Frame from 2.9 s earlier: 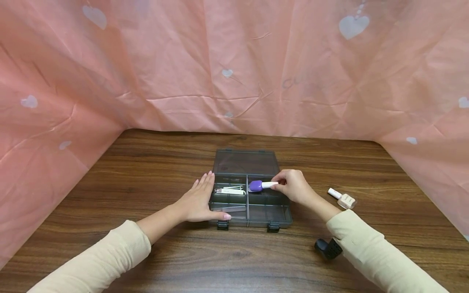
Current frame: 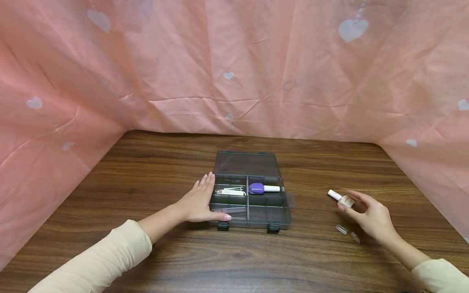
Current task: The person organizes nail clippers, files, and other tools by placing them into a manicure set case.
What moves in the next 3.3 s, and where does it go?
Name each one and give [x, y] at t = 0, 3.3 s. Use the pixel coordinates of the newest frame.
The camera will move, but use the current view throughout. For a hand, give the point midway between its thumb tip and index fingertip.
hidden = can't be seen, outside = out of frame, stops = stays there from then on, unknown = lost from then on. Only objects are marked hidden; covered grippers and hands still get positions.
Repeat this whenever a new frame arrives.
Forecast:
beige nail polish bottle: [343, 199] [308, 189]
right hand: [348, 200] [317, 190]

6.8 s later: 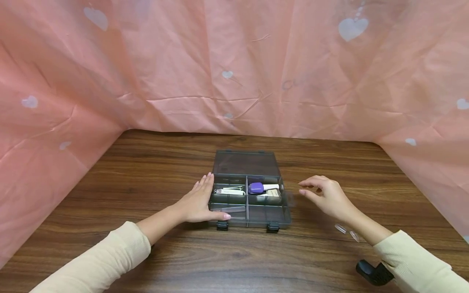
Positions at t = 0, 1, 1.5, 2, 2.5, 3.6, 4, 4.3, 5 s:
clear artificial nail tip: [341, 229] [341, 229] [341, 229] [341, 229] [338, 228] [330, 217] [320, 212] [313, 207] [295, 201]

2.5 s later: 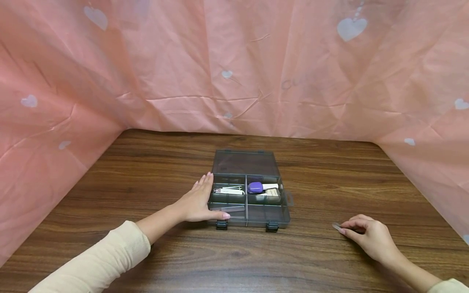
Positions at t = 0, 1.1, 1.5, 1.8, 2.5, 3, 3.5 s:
clear artificial nail tip: [337, 227] [328, 216] [319, 211] [312, 206] [295, 200] [280, 201] hidden
right hand: [344, 230] [335, 221] [327, 215] [320, 211] [303, 205] [287, 203] unknown

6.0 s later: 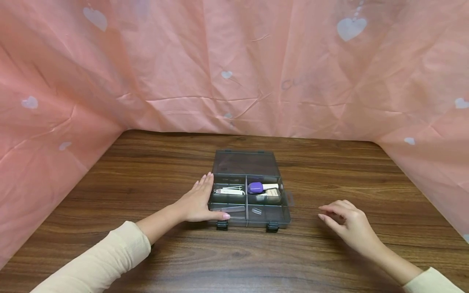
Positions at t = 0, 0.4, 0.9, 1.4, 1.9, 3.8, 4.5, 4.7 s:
clear artificial nail tip: hidden hidden hidden [353, 236] [353, 235] [342, 227] [327, 212] [323, 208]
right hand: [324, 214] [335, 216] [348, 224] [358, 235] [358, 237] [349, 231] [335, 216] [330, 213]

